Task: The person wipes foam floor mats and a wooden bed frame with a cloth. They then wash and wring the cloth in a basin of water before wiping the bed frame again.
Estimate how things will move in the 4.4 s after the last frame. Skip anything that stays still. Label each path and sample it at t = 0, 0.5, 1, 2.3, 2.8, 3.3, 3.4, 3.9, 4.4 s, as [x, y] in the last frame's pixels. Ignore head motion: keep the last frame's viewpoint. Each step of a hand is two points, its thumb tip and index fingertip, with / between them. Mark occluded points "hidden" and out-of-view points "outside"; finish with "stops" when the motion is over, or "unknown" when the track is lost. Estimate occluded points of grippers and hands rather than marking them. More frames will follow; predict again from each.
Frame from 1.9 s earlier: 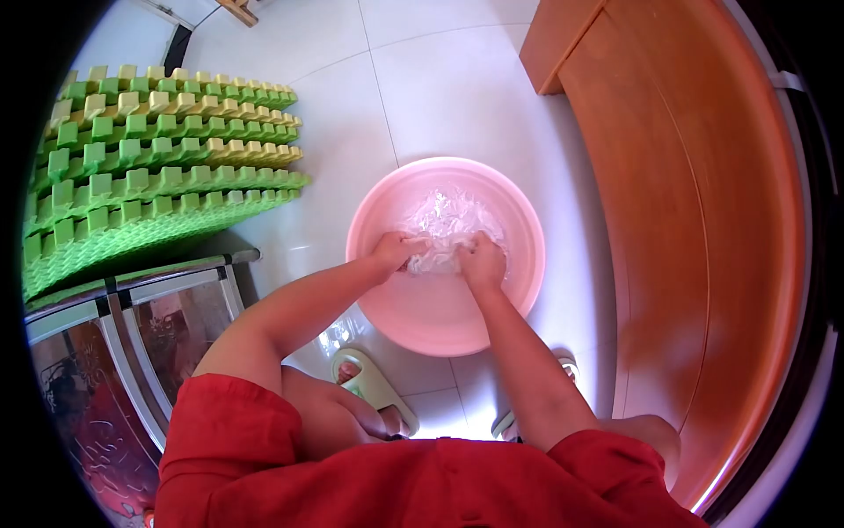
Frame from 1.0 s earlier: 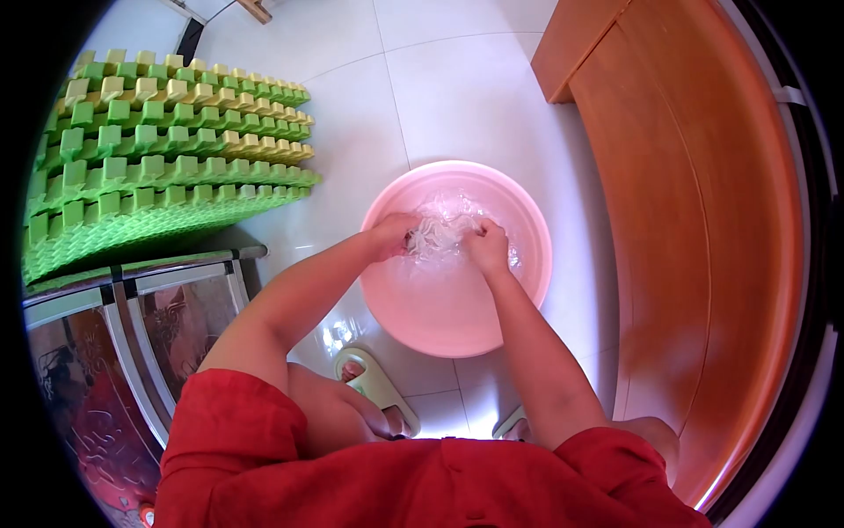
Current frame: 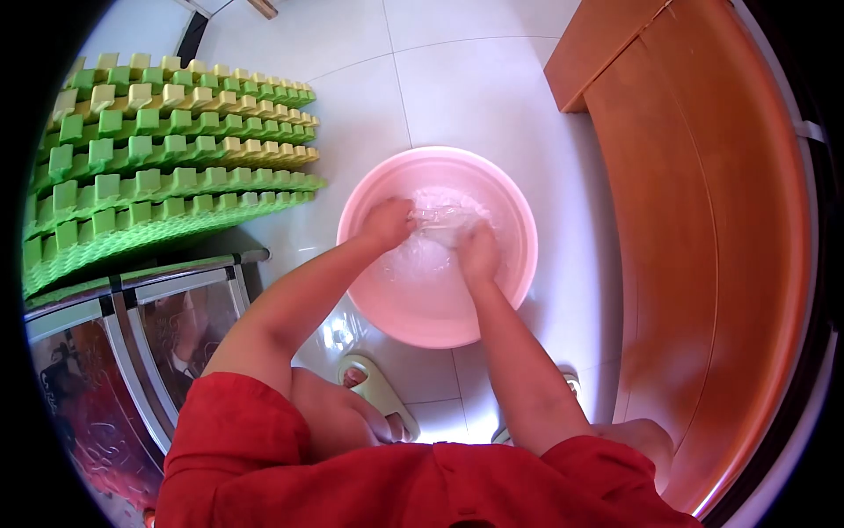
small white cloth: [439, 230] [426, 227] [435, 245] [435, 248] [440, 244] [439, 242] [440, 245] [431, 256] [433, 257]
left hand: [418, 220]/[405, 216] [436, 221]/[442, 220] [427, 232]/[420, 232] [410, 232]/[411, 233] [404, 239]/[408, 235] [397, 218]/[400, 229] [396, 220]/[400, 233] [415, 224]/[429, 242] [426, 262]/[438, 242]
right hand: [462, 234]/[468, 235] [418, 227]/[427, 220] [456, 248]/[468, 242] [473, 249]/[478, 248] [490, 228]/[490, 232] [489, 231]/[487, 233] [495, 233]/[494, 235] [447, 231]/[444, 235] [448, 236]/[446, 240]

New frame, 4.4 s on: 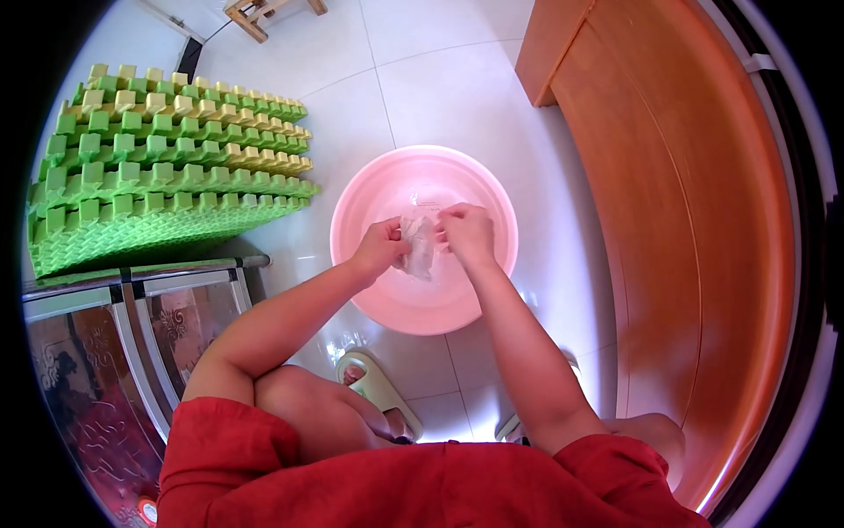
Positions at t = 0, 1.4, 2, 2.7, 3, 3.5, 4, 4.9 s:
small white cloth: [418, 246] [439, 246] [443, 247] [436, 249] [436, 248] [437, 246] [433, 220] [402, 229]
left hand: [412, 250]/[422, 231] [404, 239]/[418, 226] [458, 256]/[422, 241] [464, 270]/[435, 241] [465, 270]/[436, 241] [460, 267]/[438, 240] [411, 211]/[411, 200] [396, 234]/[397, 214]
right hand: [430, 224]/[430, 230] [435, 219]/[429, 209] [435, 224]/[433, 252] [436, 224]/[431, 248] [437, 224]/[433, 248] [438, 223]/[433, 246] [424, 206]/[443, 197] [413, 231]/[410, 225]

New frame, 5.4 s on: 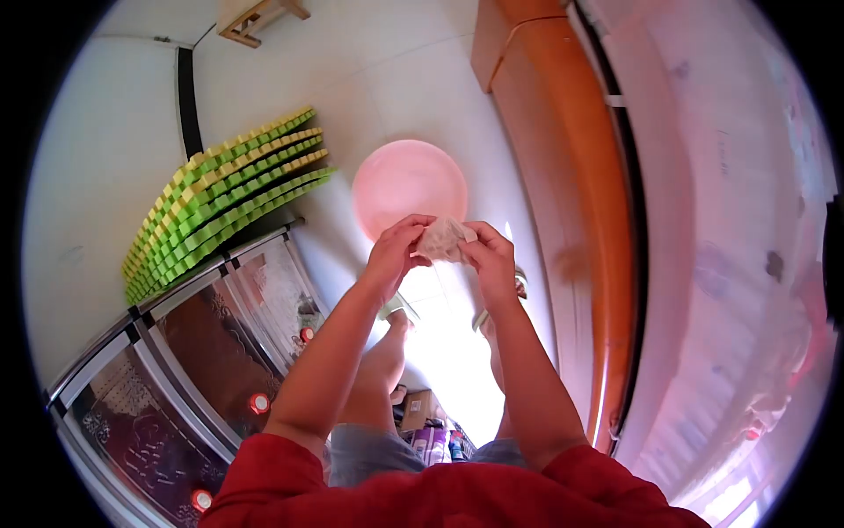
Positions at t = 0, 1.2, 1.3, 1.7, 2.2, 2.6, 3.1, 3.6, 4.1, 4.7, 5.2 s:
small white cloth: [443, 240] [621, 344] [620, 349] [618, 353] [595, 406] [593, 407] [577, 411] [570, 410] [499, 355] [551, 374] [582, 395]
left hand: [427, 225]/[438, 219] [623, 347]/[631, 338] [626, 352]/[633, 344] [622, 353]/[625, 348] [606, 401]/[601, 395] [597, 414]/[605, 399] [580, 395]/[586, 402] [580, 394]/[582, 399] [507, 353]/[510, 351] [557, 376]/[571, 359] [581, 386]/[588, 384]
right hand: [458, 244]/[456, 229] [621, 346]/[615, 346] [624, 347]/[617, 348] [613, 360]/[624, 352] [593, 415]/[617, 401] [597, 419]/[603, 397] [573, 424]/[581, 422] [578, 412]/[579, 407] [504, 351]/[503, 344] [543, 379]/[545, 370] [582, 407]/[585, 391]

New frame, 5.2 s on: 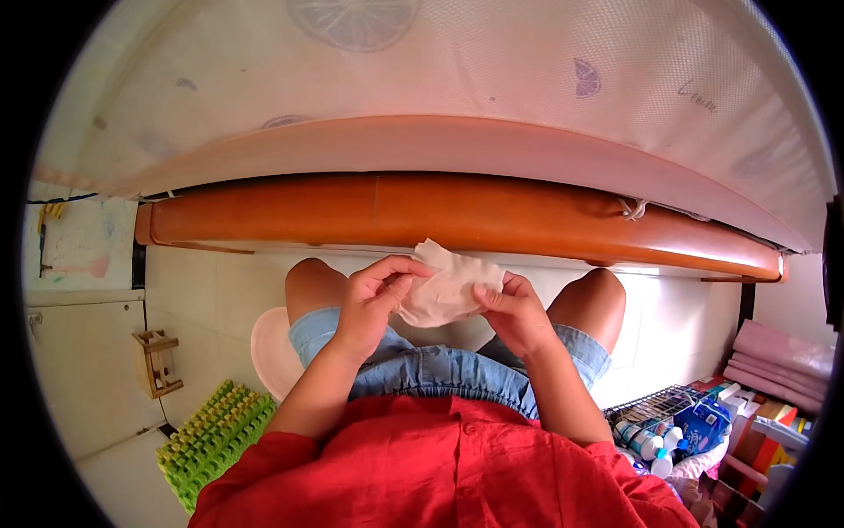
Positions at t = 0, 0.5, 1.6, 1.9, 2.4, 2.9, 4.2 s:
small white cloth: [446, 285] [449, 275] [467, 289] [501, 267] [514, 249] [507, 278] [516, 230]
left hand: [411, 286]/[418, 272] [412, 276]/[410, 231] [453, 277]/[445, 248] [410, 224]/[425, 204] [441, 229]/[444, 181] [472, 291]/[475, 267] [439, 222]/[439, 218]
right hand: [471, 290]/[459, 272] [484, 289]/[473, 264] [448, 306]/[460, 271] [505, 263]/[504, 248] [540, 242]/[552, 229] [493, 276]/[499, 249] [509, 249]/[518, 225]

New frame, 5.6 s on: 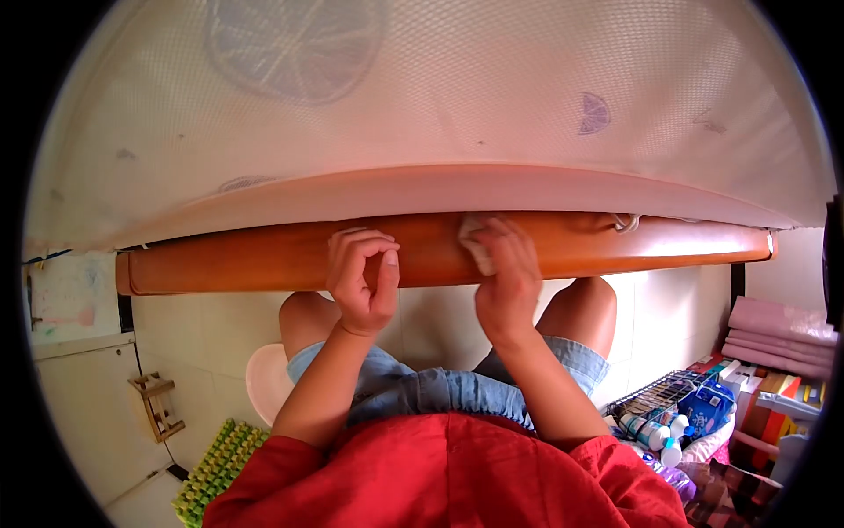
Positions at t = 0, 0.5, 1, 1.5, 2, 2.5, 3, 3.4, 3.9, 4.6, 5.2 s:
small white cloth: [479, 242] [405, 246] [435, 243] [386, 246] [359, 250] [431, 255] [365, 250] [449, 258] [381, 239] [467, 246] [396, 234]
left hand: [390, 250]/[393, 246] [373, 263]/[374, 259] [343, 270]/[344, 262] [325, 272]/[330, 264] [326, 271]/[333, 266] [332, 271]/[338, 264] [335, 272]/[342, 267] [340, 268]/[346, 264] [347, 267]/[350, 262] [379, 286]/[377, 276] [368, 287]/[357, 259]
right hand: [493, 258]/[483, 237] [419, 276]/[406, 261] [427, 266]/[429, 237] [382, 279]/[379, 252] [369, 283]/[355, 258] [433, 280]/[428, 263] [372, 286]/[362, 264] [455, 286]/[446, 262] [383, 267]/[370, 232] [464, 266]/[466, 232] [388, 279]/[387, 231]

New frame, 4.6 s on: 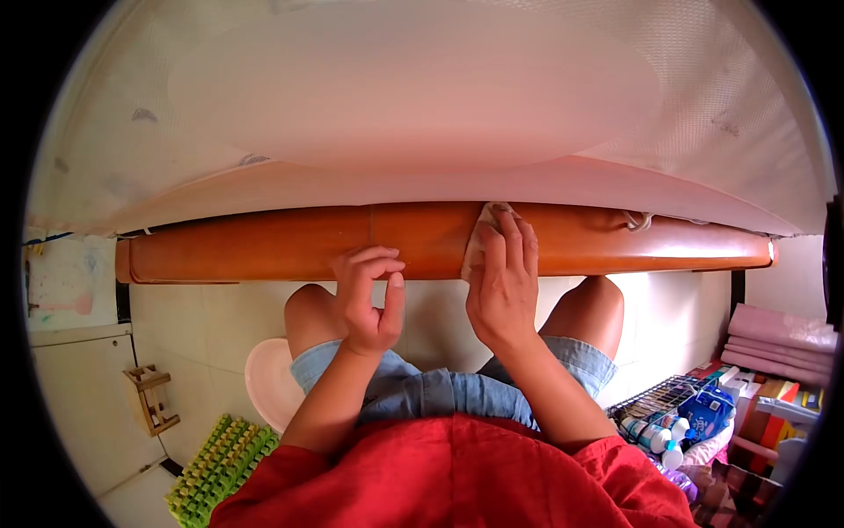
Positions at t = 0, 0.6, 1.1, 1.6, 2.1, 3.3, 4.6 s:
small white cloth: [488, 238] [416, 223] [454, 230] [422, 226] [436, 229] [404, 226] [530, 238]
left hand: [397, 276]/[395, 265] [384, 277]/[376, 247] [359, 264]/[350, 237] [360, 256]/[350, 233] [360, 261]/[353, 236] [364, 260]/[368, 244] [456, 241]/[477, 229]
right hand: [484, 258]/[487, 224] [406, 269]/[408, 219] [445, 260]/[458, 212] [415, 272]/[410, 232] [425, 274]/[426, 235] [395, 274]/[396, 229] [526, 257]/[541, 220]

